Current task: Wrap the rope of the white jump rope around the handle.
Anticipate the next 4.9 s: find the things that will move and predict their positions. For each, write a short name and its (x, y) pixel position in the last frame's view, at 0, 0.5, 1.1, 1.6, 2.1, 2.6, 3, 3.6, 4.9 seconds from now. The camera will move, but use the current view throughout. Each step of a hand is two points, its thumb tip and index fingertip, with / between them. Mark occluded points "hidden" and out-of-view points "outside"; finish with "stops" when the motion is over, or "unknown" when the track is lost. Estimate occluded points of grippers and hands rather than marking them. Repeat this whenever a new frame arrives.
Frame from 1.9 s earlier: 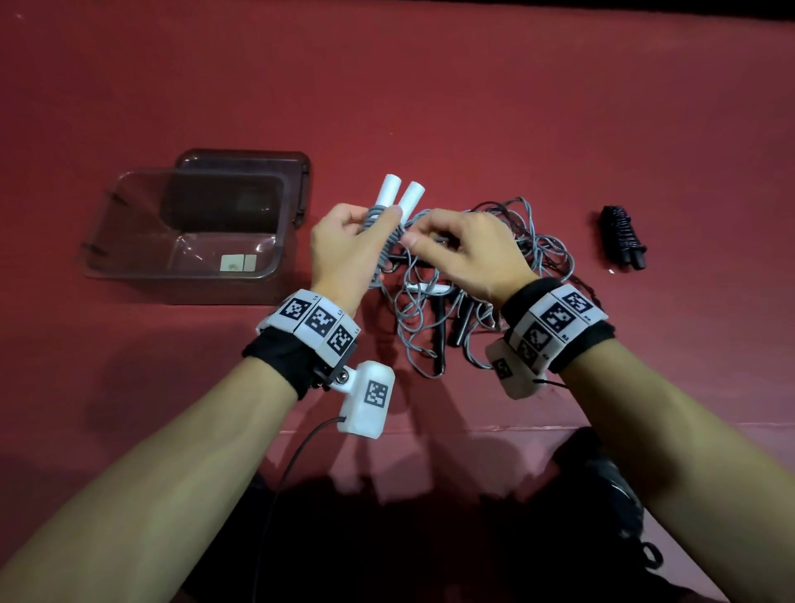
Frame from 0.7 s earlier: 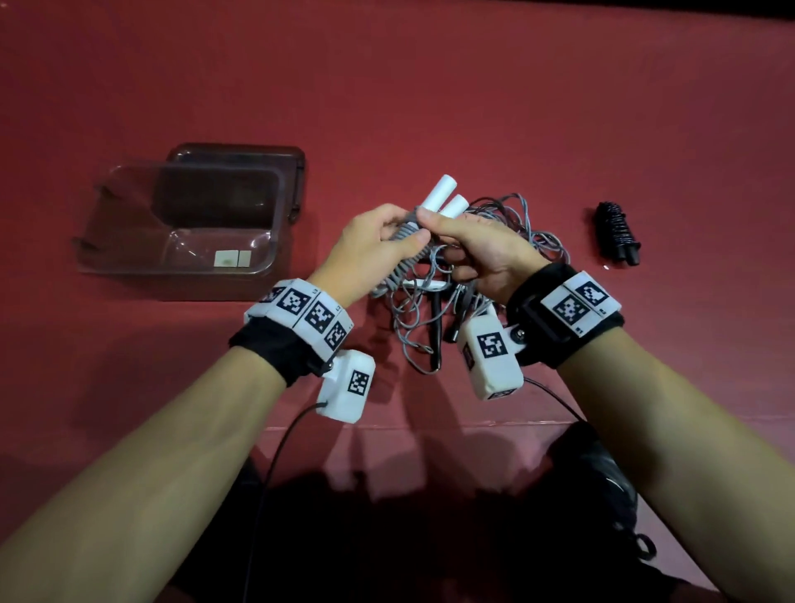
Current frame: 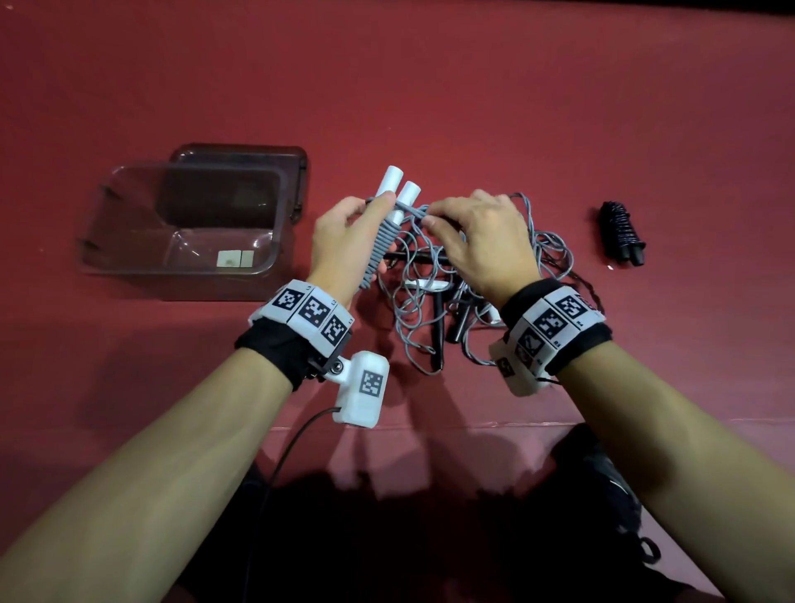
white-handled jump rope: (385, 231) (388, 246) (401, 256) (409, 243) (388, 254) (407, 243) (393, 248) (400, 253) (399, 253)
left hand: (391, 195)/(391, 218) (398, 191)/(396, 238) (413, 221)/(434, 247) (442, 228)/(422, 228) (389, 221)/(417, 238) (416, 209)/(419, 211) (386, 214)/(405, 230) (406, 195)/(440, 239) (388, 185)/(394, 216)
right hand: (428, 215)/(426, 218) (413, 222)/(423, 260) (435, 236)/(424, 224) (425, 228)/(428, 236) (421, 233)/(412, 218) (421, 217)/(440, 230) (423, 232)/(420, 226) (430, 204)/(424, 237) (422, 220)/(413, 229)

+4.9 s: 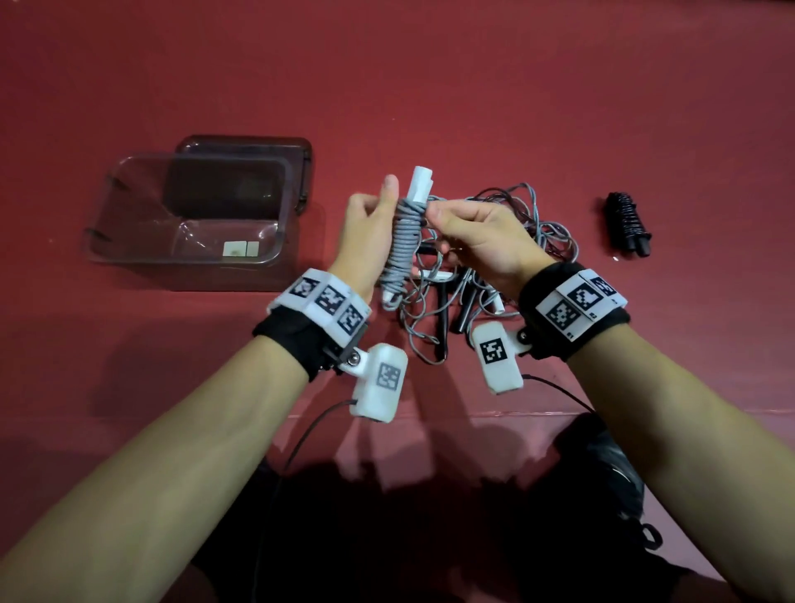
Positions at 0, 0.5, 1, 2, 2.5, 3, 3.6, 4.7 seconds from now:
white-handled jump rope: (404, 241) (390, 234) (392, 247) (388, 254) (397, 250) (401, 262) (387, 264) (402, 267)
left hand: (393, 173)/(399, 205) (391, 183)/(387, 197) (395, 192)/(392, 206) (382, 188)/(383, 198) (395, 191)/(394, 204) (421, 208)/(413, 219) (389, 206)/(386, 214) (413, 211)/(414, 217)
right hand: (427, 207)/(418, 216) (414, 214)/(417, 217) (420, 215)/(431, 226) (398, 231)/(404, 218) (424, 222)/(425, 209) (430, 243)/(433, 241) (402, 233)/(406, 225) (422, 216)/(420, 219)

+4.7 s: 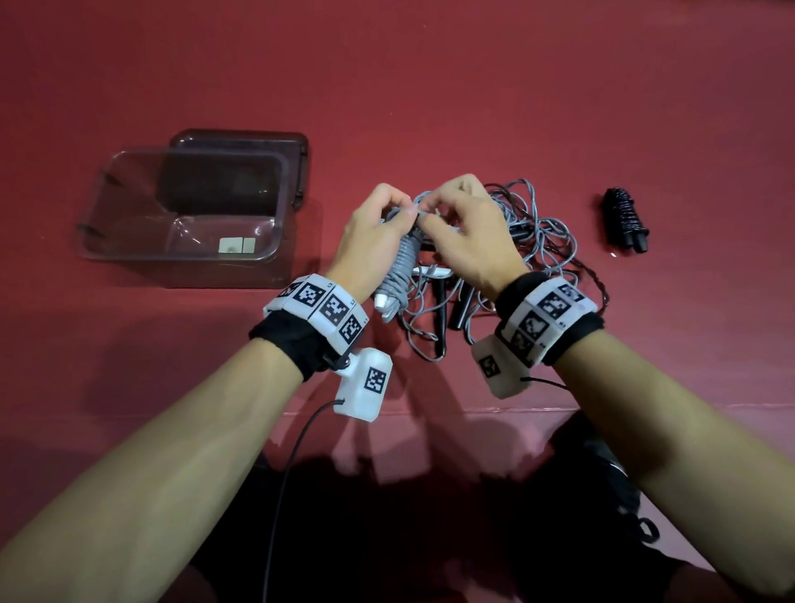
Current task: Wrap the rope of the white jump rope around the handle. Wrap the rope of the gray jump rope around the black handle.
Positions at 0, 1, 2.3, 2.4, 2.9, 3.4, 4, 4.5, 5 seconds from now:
white-handled jump rope: (401, 264) (398, 233) (390, 267) (379, 260) (384, 250) (390, 250) (571, 207) (607, 181) (595, 195)
left hand: (412, 207)/(413, 213) (411, 213)/(401, 215) (394, 210)/(384, 215) (376, 211)/(367, 206) (381, 207)/(374, 205) (384, 203)/(382, 209) (576, 197)/(562, 179) (608, 175)/(602, 166) (635, 182)/(622, 196)
right hand: (421, 212)/(419, 215) (413, 226)/(433, 226) (395, 254)/(408, 223) (381, 292)/(395, 217) (392, 312)/(387, 233) (401, 305)/(395, 225) (580, 163)/(582, 169) (611, 193)/(614, 185) (591, 215)/(595, 210)

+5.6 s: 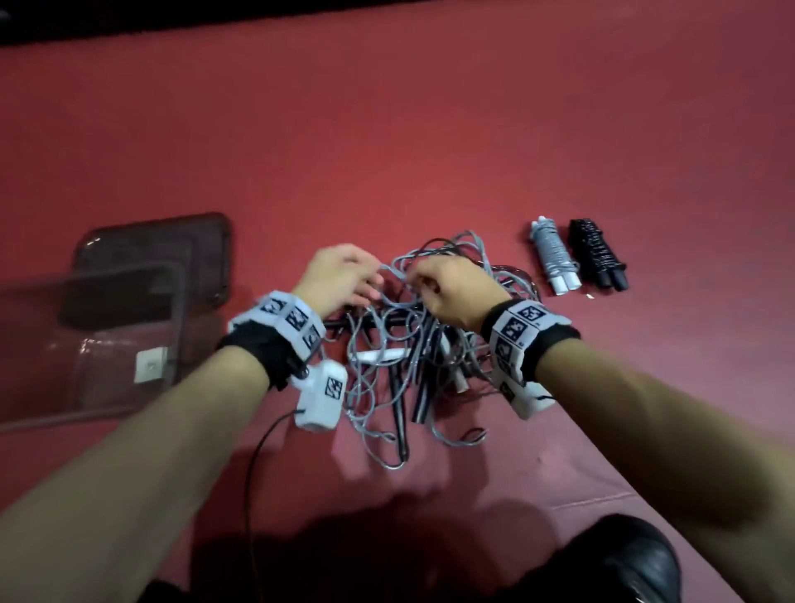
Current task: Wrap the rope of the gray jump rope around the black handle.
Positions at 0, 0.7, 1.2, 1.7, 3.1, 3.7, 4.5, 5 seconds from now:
gray jump rope with black handles: (400, 342) (407, 352) (414, 353) (408, 357) (423, 343) (404, 332) (429, 328) (459, 312)
left hand: (373, 268)/(377, 271) (370, 338)/(364, 346) (360, 391)/(393, 382) (358, 416)/(381, 387) (324, 333)/(292, 353) (361, 343)/(370, 306) (393, 372)/(404, 355) (324, 273)/(326, 282)
right hand: (426, 293)/(409, 291) (461, 355)/(447, 330) (479, 352)/(453, 346) (458, 366)/(469, 369) (460, 238)/(451, 271) (353, 265)/(342, 288) (386, 197)/(364, 222) (422, 213)/(403, 228)

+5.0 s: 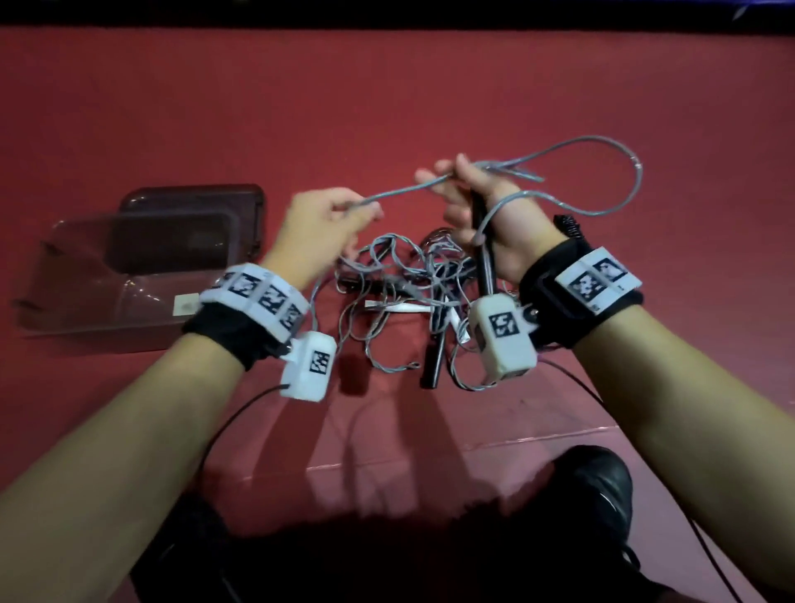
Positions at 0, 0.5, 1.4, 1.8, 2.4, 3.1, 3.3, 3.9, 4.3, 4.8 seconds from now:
gray jump rope with black handles: (478, 236) (394, 279) (410, 282) (401, 313) (369, 304) (369, 272) (357, 283) (346, 263) (341, 258) (351, 251)
left hand: (374, 209)/(376, 215) (330, 166)/(341, 189) (340, 270)/(313, 267) (433, 318)/(418, 292) (368, 316)/(361, 296) (355, 251)/(354, 264) (374, 235)/(381, 256) (371, 239)/(382, 247) (366, 227)/(379, 238) (363, 219)/(354, 221)
right hand: (454, 165)/(441, 174) (375, 276)/(384, 294) (436, 241)/(466, 265) (397, 274)/(392, 281) (390, 367)/(408, 356) (395, 237)/(396, 249) (365, 270)/(375, 280) (390, 237)/(374, 203) (395, 222)/(406, 231) (435, 191)/(424, 179)

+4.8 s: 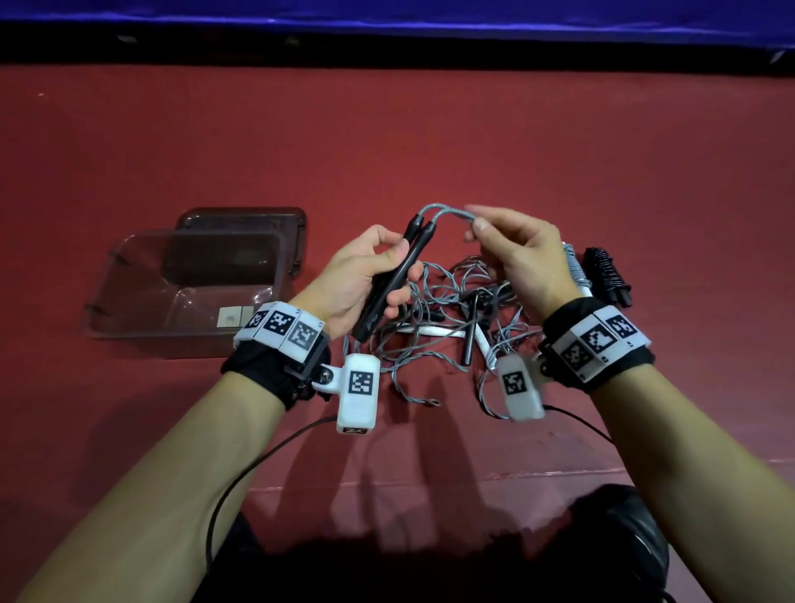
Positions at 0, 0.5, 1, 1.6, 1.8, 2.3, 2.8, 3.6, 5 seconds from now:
gray jump rope with black handles: (395, 276) (426, 295) (384, 212) (418, 3) outside outside hidden outside outside
left hand: (409, 248)/(401, 249) (448, 269)/(455, 240) (386, 213)/(384, 215) outside outside outside unknown
right hand: (478, 224)/(468, 212) (443, 262)/(434, 266) (454, 235)/(464, 256) (462, 0)/(445, 16) outside outside outside outside outside

